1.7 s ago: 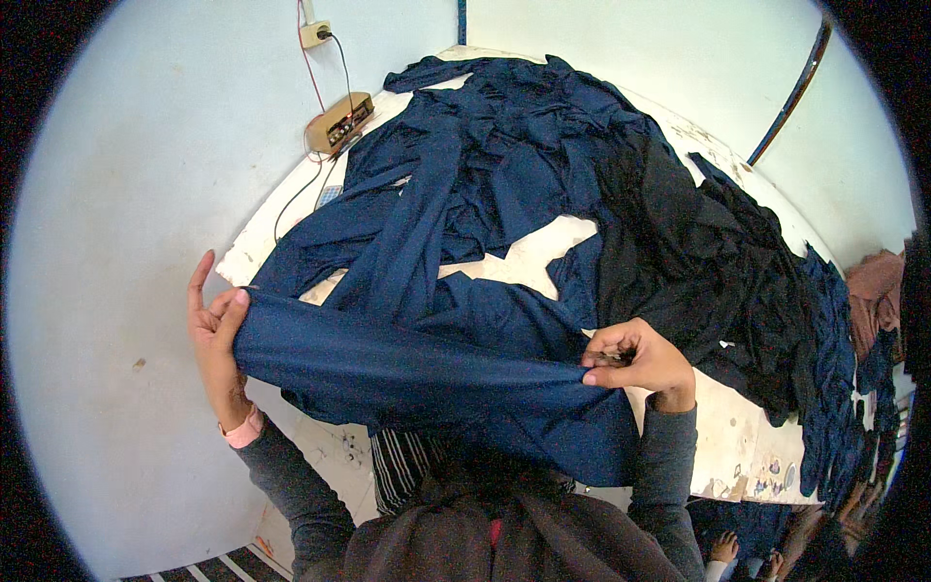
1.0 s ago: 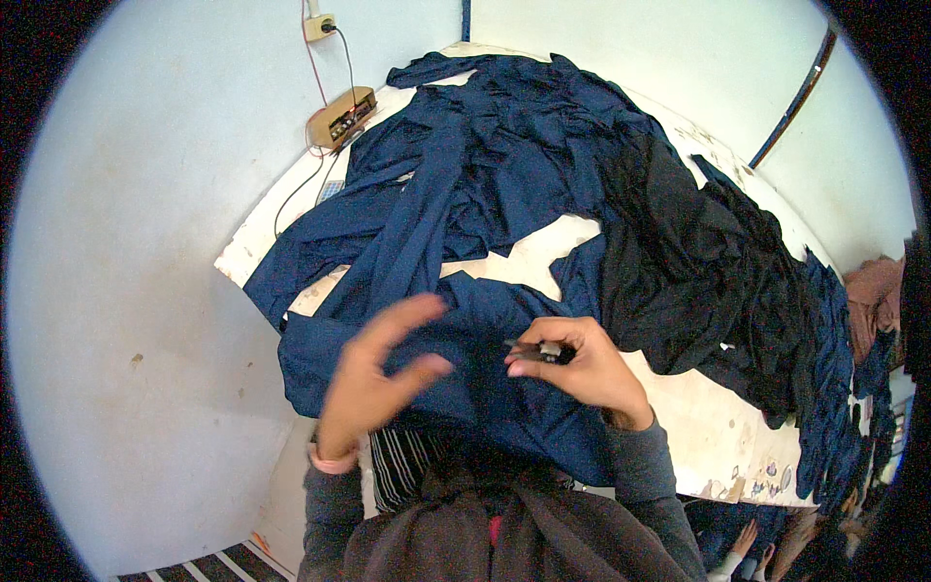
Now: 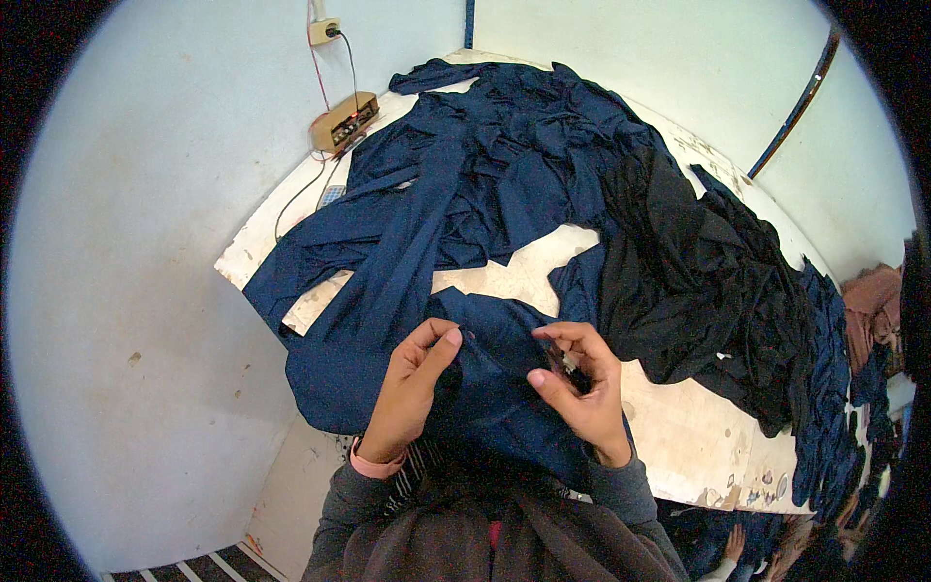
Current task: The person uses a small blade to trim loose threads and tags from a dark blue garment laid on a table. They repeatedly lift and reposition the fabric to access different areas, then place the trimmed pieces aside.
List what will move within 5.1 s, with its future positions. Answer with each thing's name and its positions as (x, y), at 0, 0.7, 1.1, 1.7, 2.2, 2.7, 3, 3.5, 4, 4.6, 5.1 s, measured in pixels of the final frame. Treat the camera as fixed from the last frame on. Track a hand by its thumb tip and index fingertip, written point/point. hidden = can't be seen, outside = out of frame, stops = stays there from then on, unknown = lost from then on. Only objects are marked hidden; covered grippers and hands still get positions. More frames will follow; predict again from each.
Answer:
dark blue shirt with white flower embroidery: (473, 390) (474, 395) (461, 389) (441, 382) (464, 420) (465, 421) (474, 399) (476, 398) (473, 408) (470, 405) (470, 401)
black thread snips: (566, 365) (556, 367) (552, 357) (508, 389) (525, 376) (533, 393) (541, 369) (552, 370) (528, 370) (523, 357) (546, 356)
left hand: (457, 331)/(469, 338) (447, 326)/(455, 330) (388, 303)/(391, 303) (324, 270)/(329, 266) (463, 410)/(453, 376) (474, 400)/(440, 391) (484, 414)/(454, 394) (484, 416)/(465, 385) (493, 420)/(466, 401) (491, 412)/(458, 394) (492, 429)/(469, 396)
right hand: (524, 377)/(537, 334) (511, 373)/(513, 344) (509, 366)/(512, 363) (476, 403)/(475, 394) (489, 380)/(490, 384) (511, 382)/(501, 365) (508, 367)/(512, 366) (509, 360)/(510, 350) (487, 377)/(492, 371) (490, 366)/(492, 369) (539, 354)/(532, 338)

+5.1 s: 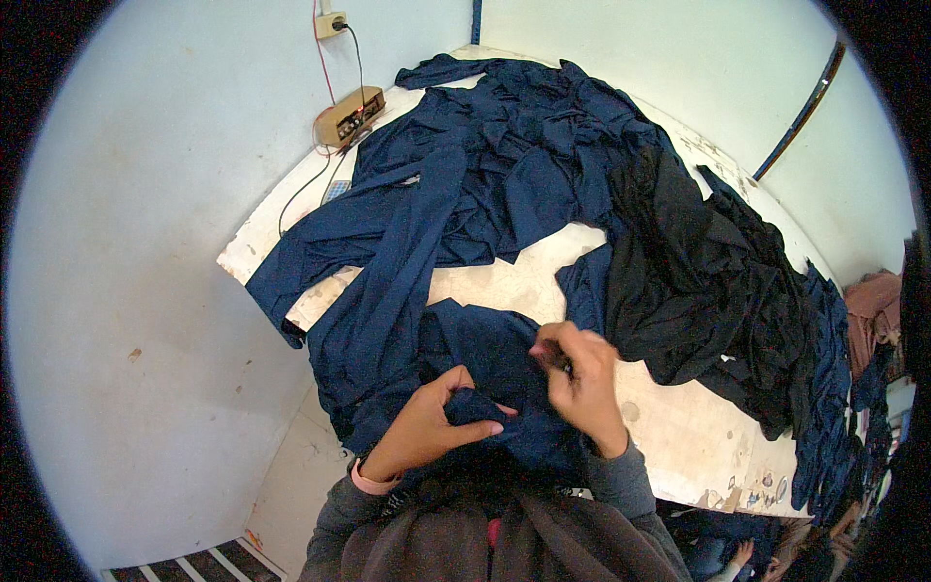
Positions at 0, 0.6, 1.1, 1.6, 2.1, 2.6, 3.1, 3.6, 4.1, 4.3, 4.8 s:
dark blue shirt with white flower embroidery: (477, 400) (484, 400) (472, 401) (472, 410) (456, 398) (469, 420) (477, 412) (474, 425) (446, 396) (407, 376) (410, 376)
black thread snips: (556, 356) (559, 367) (555, 363) (497, 382) (519, 370) (531, 372) (538, 375) (510, 388) (501, 403) (517, 395) (540, 387)
left hand: (499, 429)/(476, 395) (476, 389)/(432, 397) (452, 387)/(423, 376) (467, 387)/(441, 369) (397, 333)/(365, 341) (477, 400)/(444, 372) (475, 402)/(423, 388) (484, 408)/(433, 392) (387, 319)/(341, 342) (262, 218)/(234, 252) (254, 212)/(242, 239)
right hand: (549, 354)/(542, 338) (518, 369)/(521, 352) (522, 367)/(531, 350) (492, 392)/(496, 365) (496, 383)/(504, 365) (500, 378)/(500, 374) (516, 380)/(525, 354) (511, 402)/(515, 380) (471, 420)/(476, 401) (484, 408)/(491, 405) (512, 395)/(513, 393)

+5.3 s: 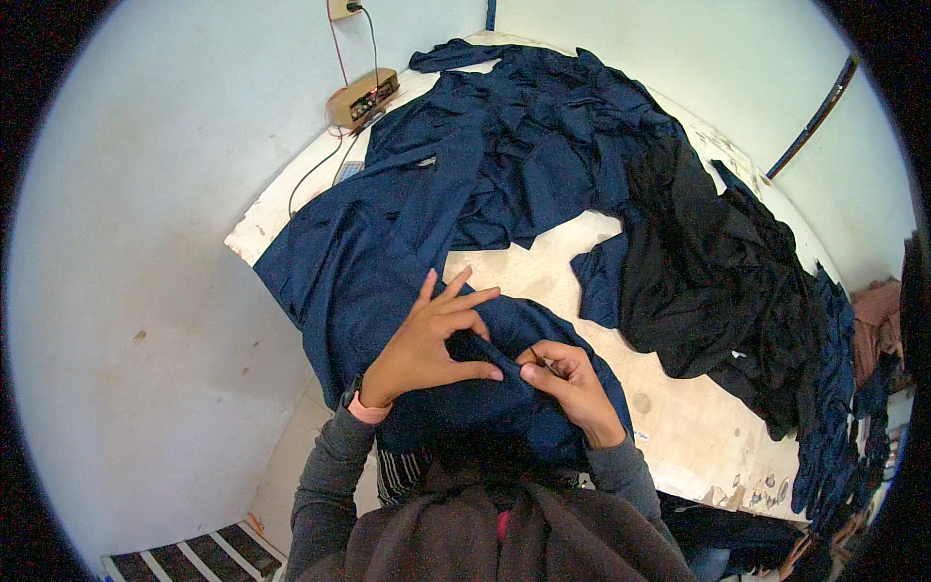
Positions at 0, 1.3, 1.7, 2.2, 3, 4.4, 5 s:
dark blue shirt with white flower embroidery: (451, 393) (473, 378) (474, 381) (466, 373) (470, 374) (469, 382) (459, 365)
black thread snips: (547, 365) (640, 327) (534, 374) (559, 345) (567, 341) (574, 353) (512, 367)
left hand: (491, 375)/(482, 338) (464, 377)/(446, 336) (462, 376)/(443, 328) (493, 393)/(433, 326) (446, 361)/(414, 317) (466, 366)/(430, 350) (485, 378)/(448, 353)
right hand: (519, 371)/(513, 369) (610, 302)/(611, 300) (515, 367)/(512, 350) (528, 346)/(534, 351) (528, 351)/(546, 318) (538, 345)/(538, 336) (511, 380)/(516, 354)

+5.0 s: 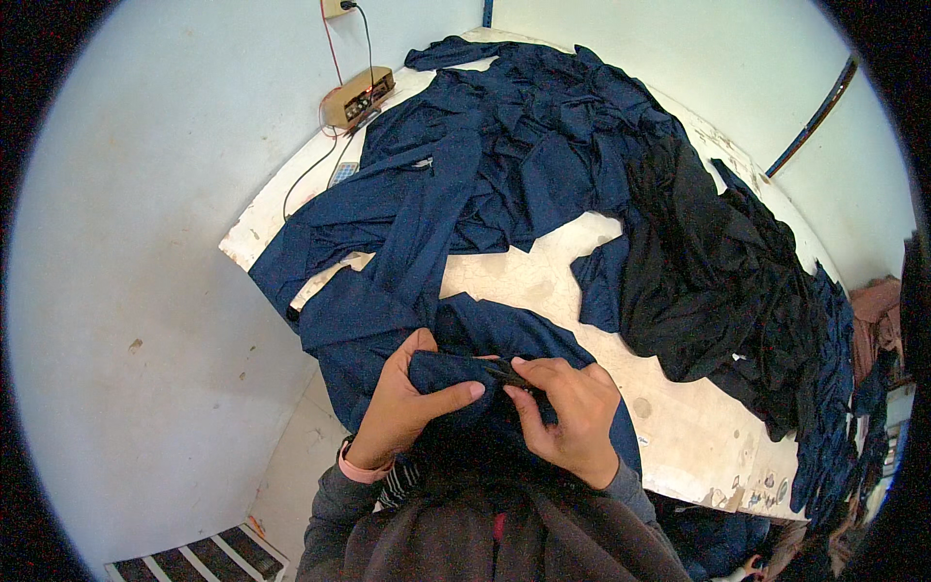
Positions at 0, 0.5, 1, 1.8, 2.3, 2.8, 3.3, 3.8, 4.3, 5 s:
dark blue shirt with white flower embroidery: (458, 375) (462, 380) (465, 382) (478, 388) (467, 378) (480, 384) (477, 395) (484, 379) (427, 381) (430, 349)
black thread snips: (512, 377) (514, 381) (524, 382) (557, 372) (560, 376) (564, 378) (526, 390) (580, 347) (465, 391) (558, 309)
left hand: (486, 388)/(448, 363) (488, 397)/(453, 372) (489, 402)/(459, 367) (476, 370)/(457, 360) (407, 325)/(408, 297) (463, 361)/(461, 350) (476, 380)/(467, 368) (469, 362)/(441, 334) (294, 267)/(270, 281) (291, 169)/(241, 143)
right hand: (511, 389)/(517, 364) (516, 396)/(520, 371) (519, 390)/(527, 368) (535, 365)/(540, 350) (520, 381)/(522, 372) (532, 375)/(545, 360) (517, 398)/(529, 372) (540, 344)/(546, 338) (454, 408)/(471, 377) (521, 317)/(516, 317)

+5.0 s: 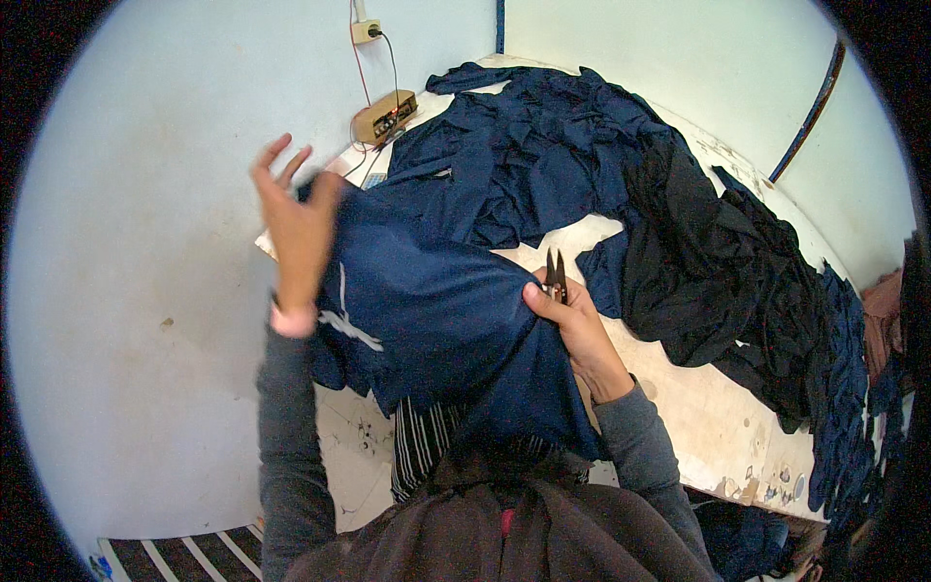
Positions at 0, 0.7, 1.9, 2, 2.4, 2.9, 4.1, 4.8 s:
dark blue shirt with white flower embroidery: (444, 320) (542, 197) (516, 273) (519, 270) (509, 277) (508, 282) stops
black thread snips: (556, 281) (870, 166) (627, 365) (661, 367) (675, 389) (545, 346) (536, 349) (560, 379)
left hand: (334, 161)/(291, 140) (253, 163)/(259, 107) (449, 212)/(447, 220) (444, 207)/(451, 216) (447, 317)/(454, 322) (475, 326)/(482, 338) (478, 332)/(483, 339) (502, 348)/(499, 349)
right hand: (522, 287)/(520, 291) (832, 128)/(818, 110) (626, 373)/(624, 355) (660, 373)/(655, 357) (653, 398)/(668, 374) (543, 355)/(547, 335) (523, 358)/(530, 335) (544, 385)/(554, 361)

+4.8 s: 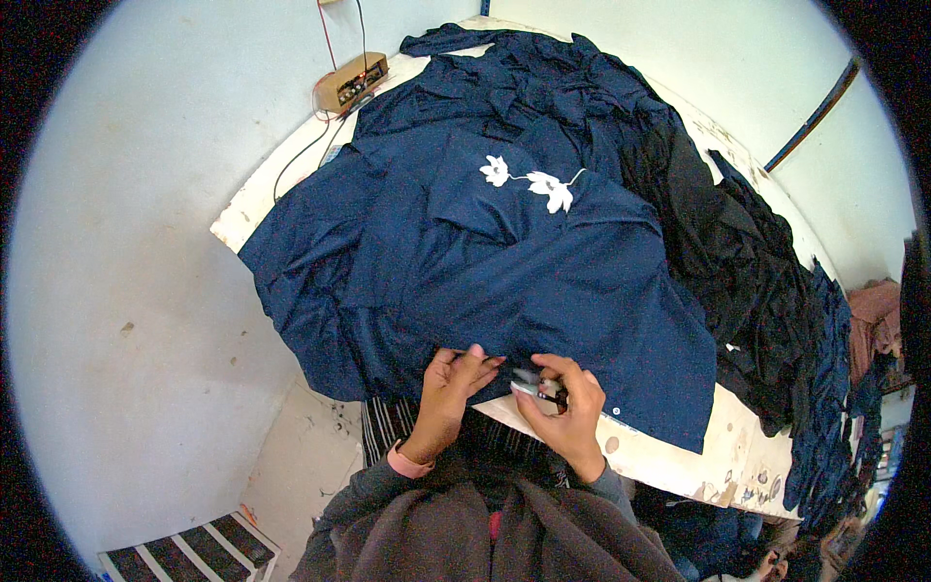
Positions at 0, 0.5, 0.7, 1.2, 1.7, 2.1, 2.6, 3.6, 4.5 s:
dark blue shirt with white flower embroidery: (480, 279) (482, 280) (481, 281) (481, 278) (479, 278) (476, 280) (480, 279) (475, 278) (442, 271)
black thread snips: (540, 387) (519, 376) (512, 374) (535, 374) (516, 363) (547, 360) (538, 372) (532, 377) (495, 365)
left hand: (476, 349)/(473, 347) (459, 342)/(461, 349) (460, 345)/(462, 350) (435, 320)/(436, 330) (410, 294)/(409, 304) (394, 272)/(396, 284) (395, 263)/(396, 274) (377, 207)/(380, 218) (447, 373)/(441, 350)
right hand: (521, 392)/(533, 368) (519, 385)/(525, 361) (516, 384)/(521, 364) (524, 381)/(535, 359) (523, 372)/(523, 354) (553, 369)/(557, 351) (544, 382)/(541, 365) (547, 386)/(540, 369) (502, 375)/(503, 354)

